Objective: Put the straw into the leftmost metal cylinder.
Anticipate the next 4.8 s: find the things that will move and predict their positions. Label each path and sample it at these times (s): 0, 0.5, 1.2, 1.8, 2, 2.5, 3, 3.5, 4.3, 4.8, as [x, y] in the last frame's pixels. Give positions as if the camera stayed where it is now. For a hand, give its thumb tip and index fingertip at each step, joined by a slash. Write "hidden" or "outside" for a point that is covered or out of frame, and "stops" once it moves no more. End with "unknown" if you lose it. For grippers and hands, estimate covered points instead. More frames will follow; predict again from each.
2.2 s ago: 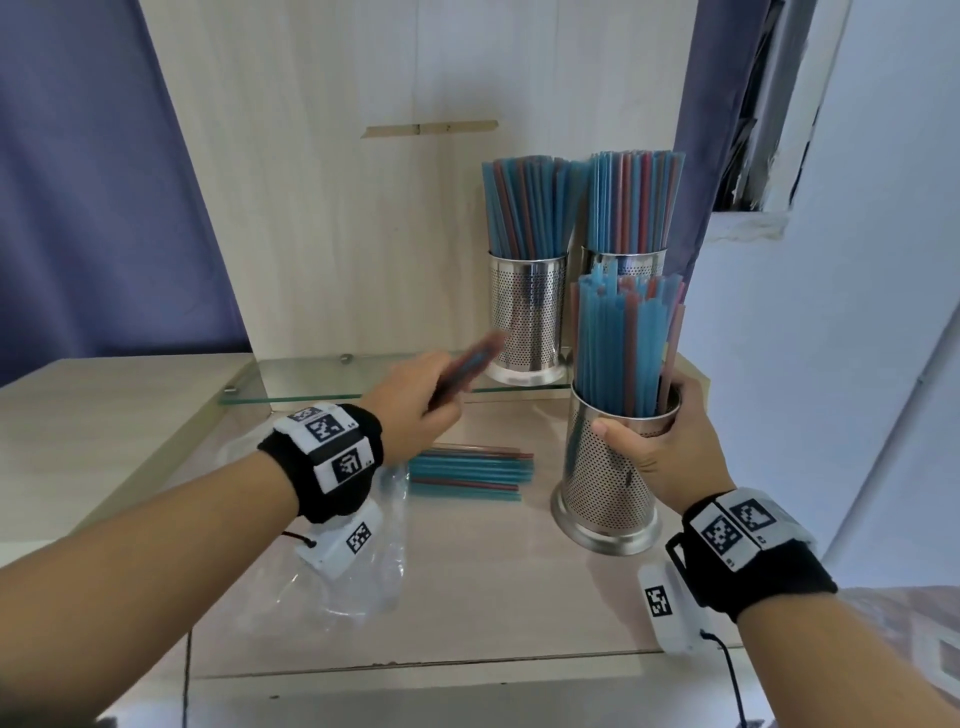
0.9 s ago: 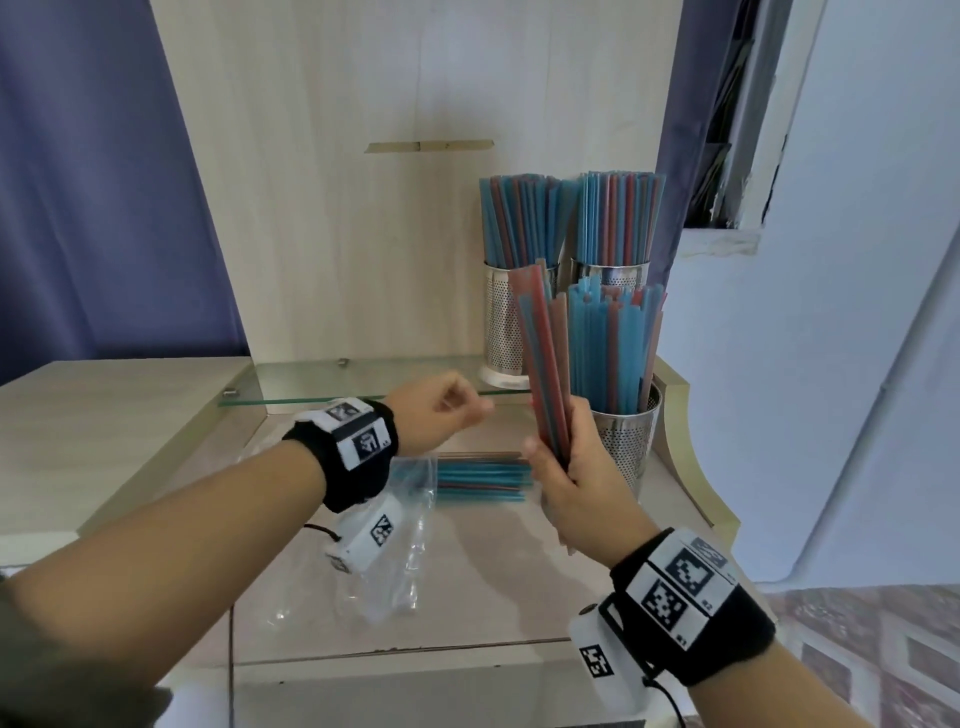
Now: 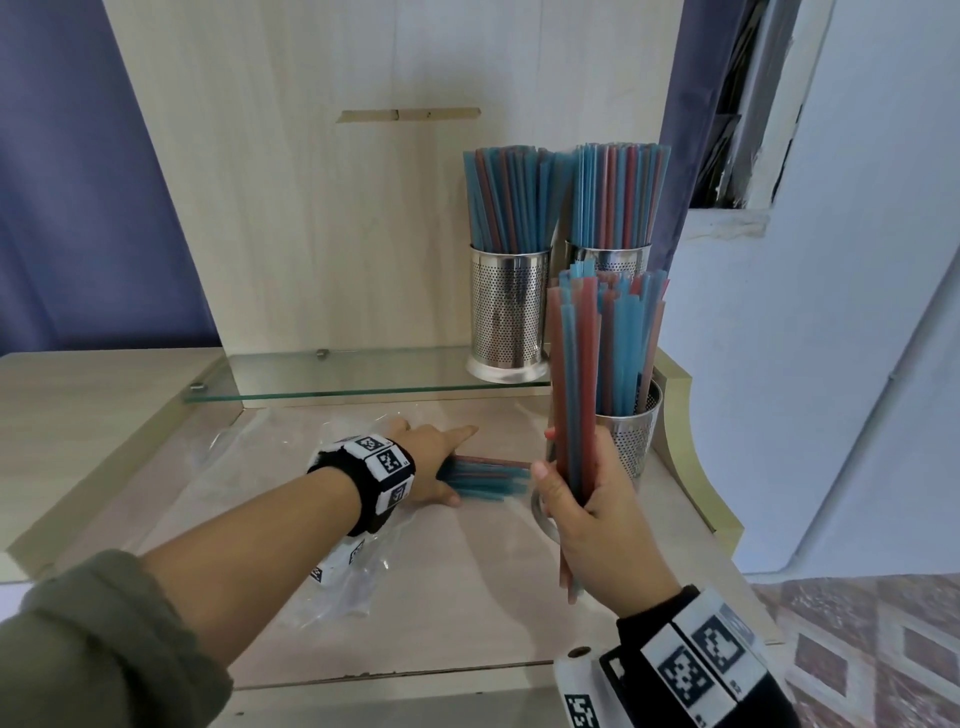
bunch of red and blue straws: [573, 432] [578, 437] [542, 346] [482, 336] [457, 354] [502, 396] [533, 457] [542, 456] [885, 186] [752, 248]
bunch of mostly blue straws: [477, 479] [462, 396] [372, 245] [382, 290] hidden hidden hidden hidden hidden hidden
perforated metal cylinder: [619, 453] [619, 453] [619, 453] [619, 453] [619, 453] [619, 453] [619, 453] [619, 453] [597, 470] [589, 481]
left hand: [464, 501]/[475, 427] [474, 412]/[466, 400] [492, 226]/[512, 254] [438, 252]/[489, 276] [486, 242]/[391, 177] [499, 185]/[500, 96] [562, 331]/[591, 315] [591, 394]/[603, 283] [642, 447]/[550, 333] [621, 453]/[567, 350]
right hand: [534, 459]/[543, 440] [528, 465]/[544, 441] [455, 392]/[503, 332] [451, 413]/[480, 382] [453, 421]/[487, 393] [468, 460]/[491, 422] [486, 491]/[510, 477] [496, 493]/[513, 478] [737, 236]/[758, 231] [659, 266]/[670, 263]

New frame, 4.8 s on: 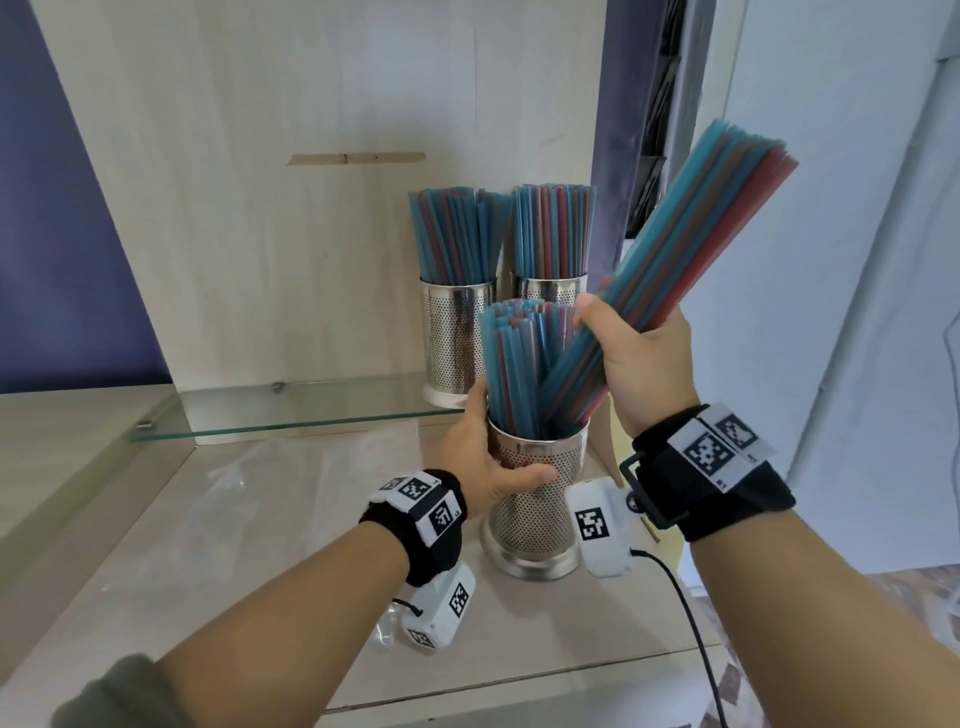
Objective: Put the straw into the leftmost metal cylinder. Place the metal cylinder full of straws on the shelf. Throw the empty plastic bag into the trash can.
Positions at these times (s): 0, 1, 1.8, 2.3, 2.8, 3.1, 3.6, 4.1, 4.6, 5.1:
bunch of red and blue straws: [660, 278] [553, 328] [544, 373] [544, 373] hidden hidden hidden hidden hidden hidden
perforated metal cylinder: [534, 498] [530, 503] [535, 498] [532, 497] [527, 497] [519, 503] [450, 433] [371, 339] [369, 346] [366, 348]
clear plastic bag: [307, 525] [307, 525] [307, 525] [307, 525] [307, 525] [307, 525] [307, 525] [307, 525] [307, 525] [286, 540]
left hand: [559, 469]/[509, 374] [559, 467]/[499, 368] [556, 469]/[498, 369] [560, 471]/[506, 371] [402, 492]/[380, 414] [316, 605]/[322, 497] [304, 634]/[323, 542] [303, 631]/[319, 544] [306, 630]/[322, 544] [271, 676]/[306, 555]
right hand: [580, 295]/[590, 292] [522, 368]/[561, 328] [543, 283]/[532, 249] [535, 305]/[561, 238] [494, 458]/[542, 386] [480, 468]/[546, 404] [389, 375]/[460, 324] [316, 297]/[394, 261] [330, 314]/[402, 273] [367, 565]/[370, 482]

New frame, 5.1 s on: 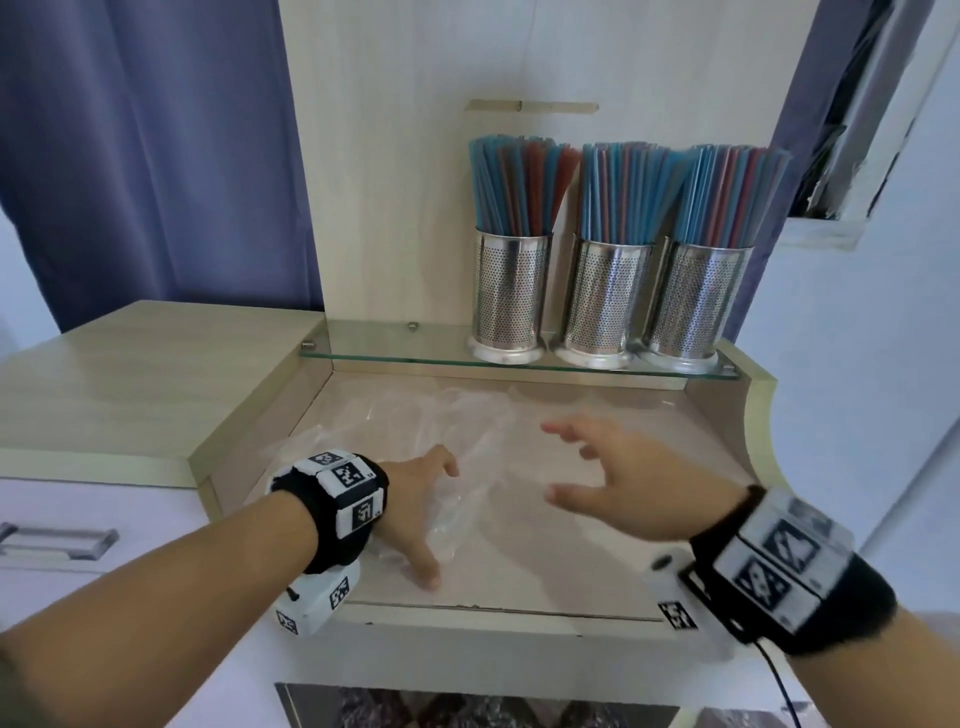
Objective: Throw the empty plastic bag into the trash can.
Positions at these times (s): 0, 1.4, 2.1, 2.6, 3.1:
clear plastic bag: [413, 465] [626, 452] [694, 476] [854, 586] outside
left hand: [437, 572]/[456, 478] [662, 499]/[621, 345] [663, 519]/[646, 436] [904, 682]/[789, 525] [944, 722]/[913, 607]
right hand: [544, 491]/[539, 419] [601, 583]/[646, 391] [783, 582]/[788, 411] [881, 654]/[911, 532] outside

